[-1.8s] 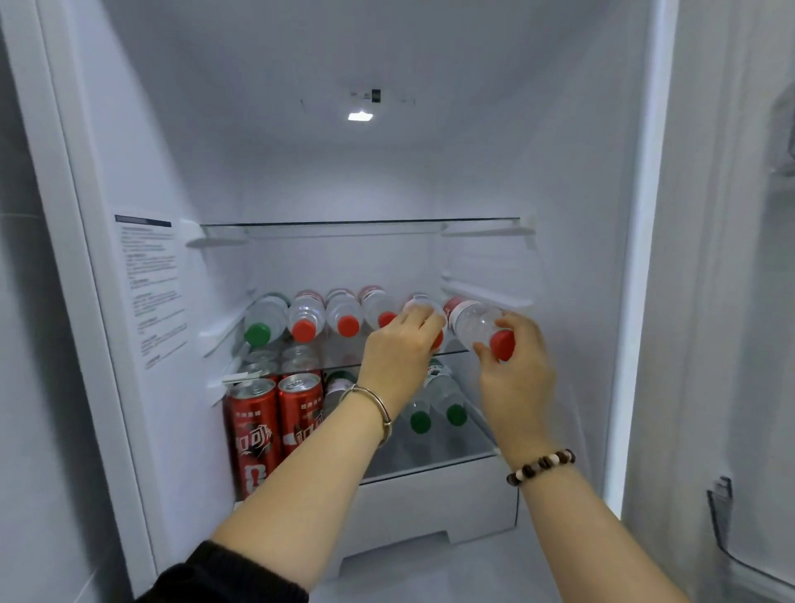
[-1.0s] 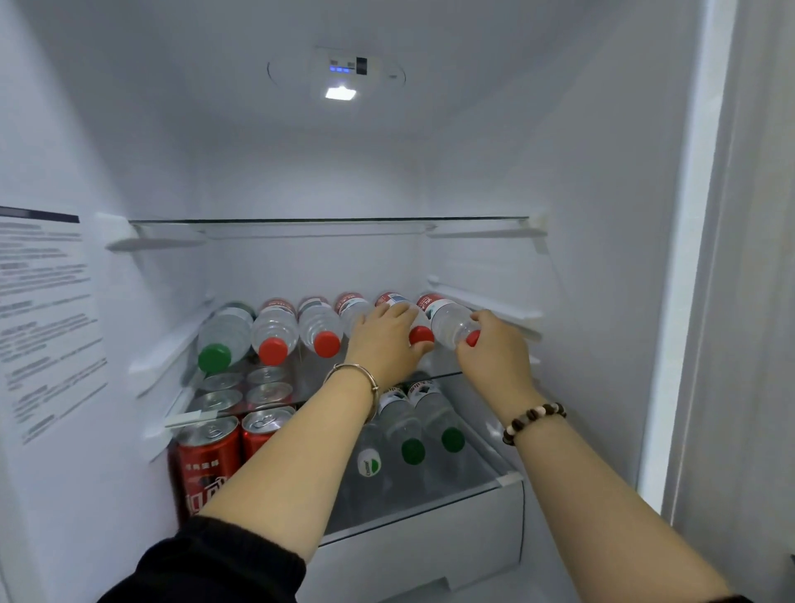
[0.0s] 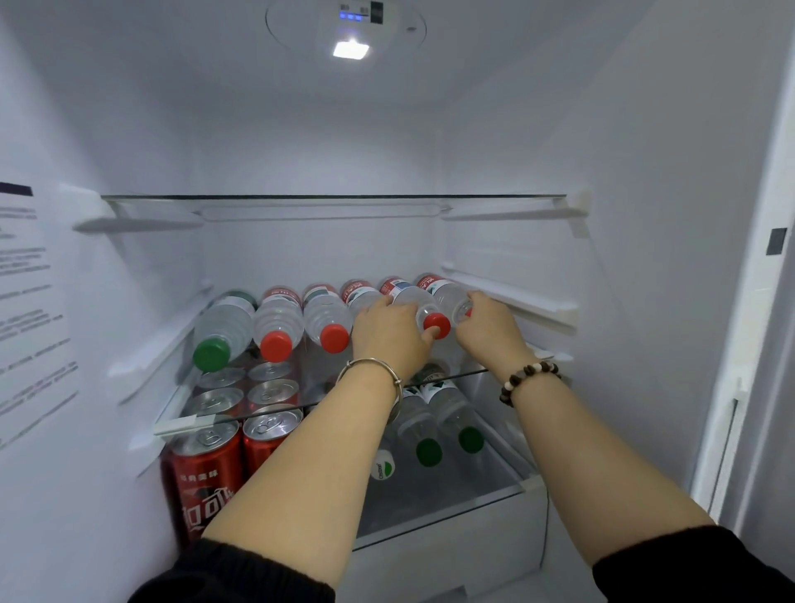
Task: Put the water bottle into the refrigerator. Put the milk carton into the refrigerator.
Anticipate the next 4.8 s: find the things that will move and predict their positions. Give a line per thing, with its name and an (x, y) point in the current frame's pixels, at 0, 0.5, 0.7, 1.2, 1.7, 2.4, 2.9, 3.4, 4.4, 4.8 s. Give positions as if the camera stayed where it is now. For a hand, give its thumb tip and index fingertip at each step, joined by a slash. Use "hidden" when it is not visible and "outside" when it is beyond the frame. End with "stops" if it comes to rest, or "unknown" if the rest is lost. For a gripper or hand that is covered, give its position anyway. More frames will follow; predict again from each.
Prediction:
left hand: (435, 319)/(414, 307) (437, 316)/(415, 308) (437, 318)/(415, 309) (446, 328)/(443, 306) (564, 602)/(570, 548) unknown
right hand: (465, 322)/(462, 303) (447, 310)/(467, 287) (445, 311)/(467, 289) (496, 339)/(500, 321) outside/(630, 581) unknown

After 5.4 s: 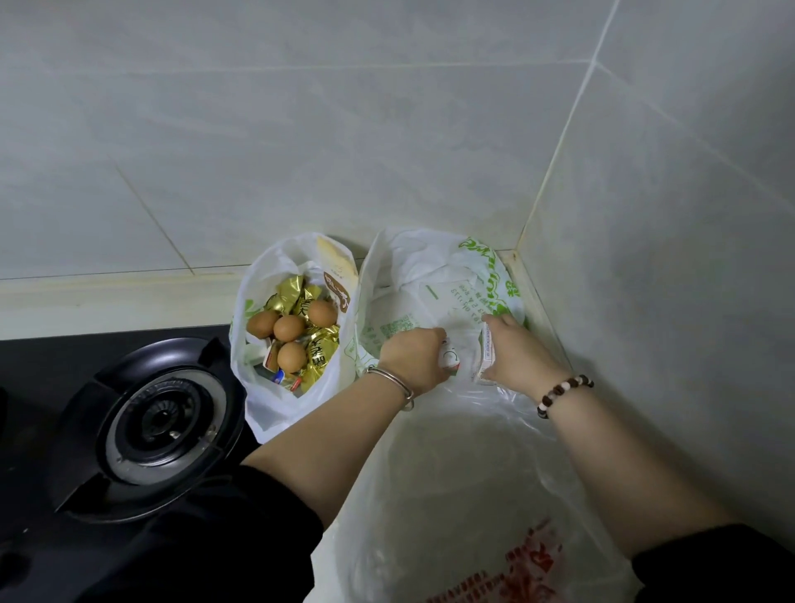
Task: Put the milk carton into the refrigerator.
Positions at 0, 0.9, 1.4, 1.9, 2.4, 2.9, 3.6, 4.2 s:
small milk carton: (446, 354) (295, 322) hidden hidden hidden hidden hidden hidden
small milk carton: (487, 349) (365, 313) outside hidden hidden hidden hidden hidden
left hand: (453, 361)/(438, 339) (315, 324)/(281, 308) unknown
right hand: (483, 372)/(482, 313) (362, 341)/(352, 265) outside unknown

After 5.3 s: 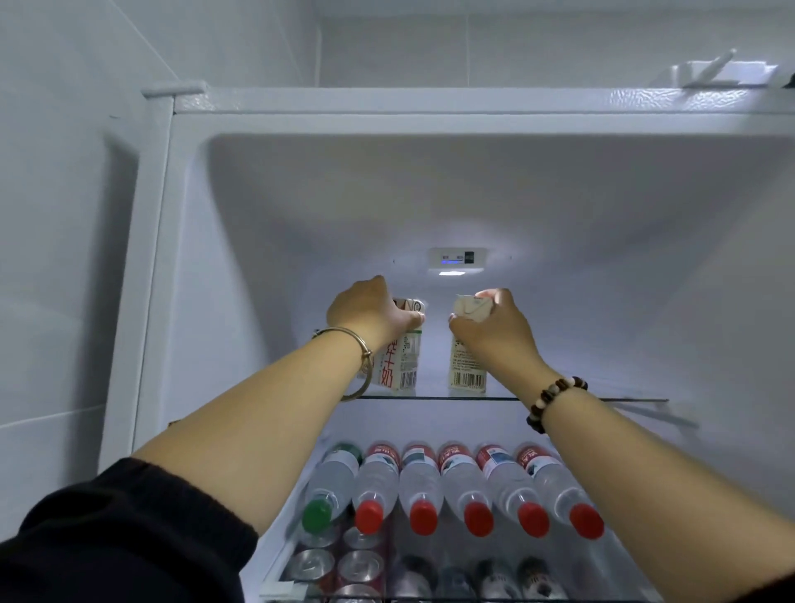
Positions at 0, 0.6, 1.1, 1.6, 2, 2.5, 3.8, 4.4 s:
small milk carton: (397, 347) (386, 345) (373, 332) (364, 343) (362, 344) (364, 344) (367, 347) (345, 325)
small milk carton: (470, 344) (451, 360) (446, 346) (446, 342) (430, 331) (379, 329) (396, 331) (396, 331)
left hand: (418, 310)/(389, 314) (408, 342)/(368, 284) (397, 330)/(377, 320) (376, 339)/(344, 318) (374, 341)/(352, 321) (364, 343)/(351, 322) (370, 325)/(361, 301) (438, 348)/(431, 292)
right hand: (454, 313)/(471, 294) (464, 311)/(472, 299) (459, 325)/(470, 314) (458, 331)/(465, 323) (451, 327)/(470, 339) (409, 334)/(416, 338) (417, 350)/(441, 354) (482, 331)/(502, 294)

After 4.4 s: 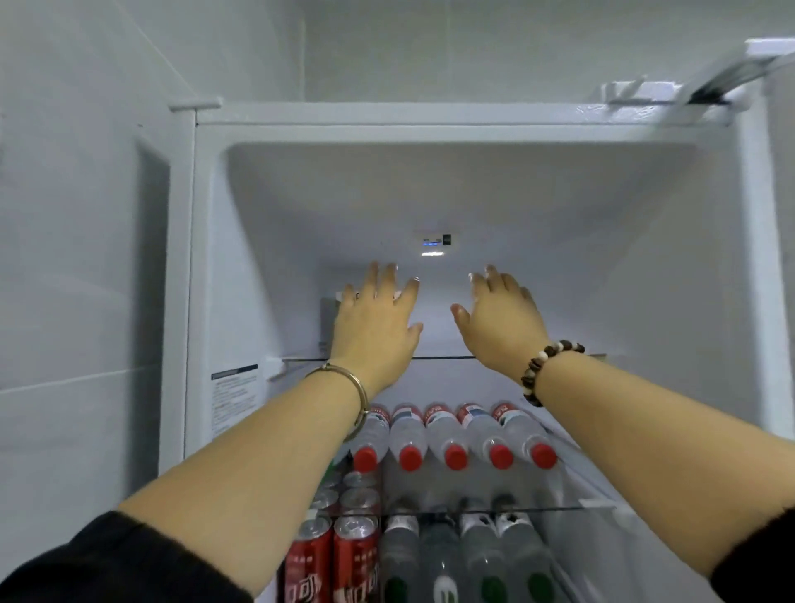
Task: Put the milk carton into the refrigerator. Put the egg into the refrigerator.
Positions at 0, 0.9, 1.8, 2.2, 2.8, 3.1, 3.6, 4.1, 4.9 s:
left hand: (420, 316)/(413, 269) outside unknown

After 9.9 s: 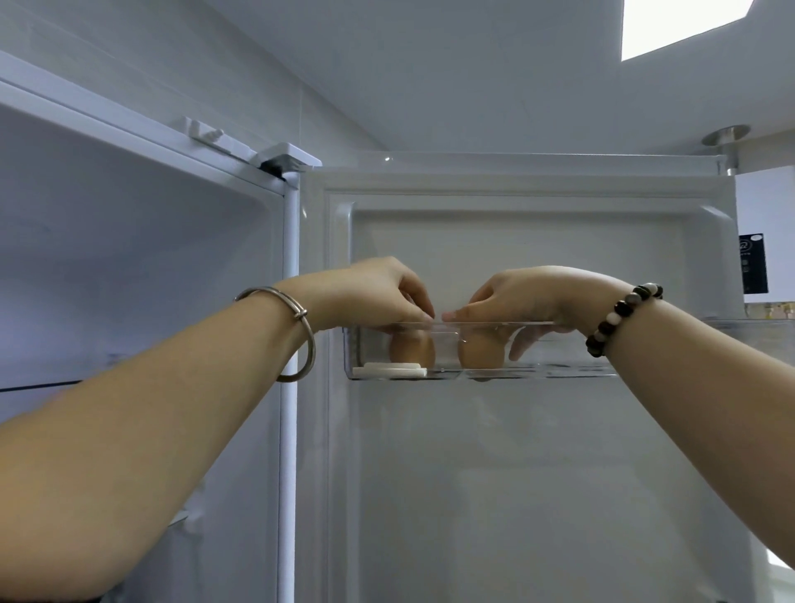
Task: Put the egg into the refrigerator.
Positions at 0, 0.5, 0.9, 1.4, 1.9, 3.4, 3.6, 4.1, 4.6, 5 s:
brown egg: (411, 349) (420, 351) (427, 352) hidden hidden hidden hidden hidden hidden hidden
left hand: (431, 319)/(435, 319) (473, 284)/(468, 255) outside unknown
right hand: (439, 317)/(461, 343) (528, 260)/(532, 262) outside unknown

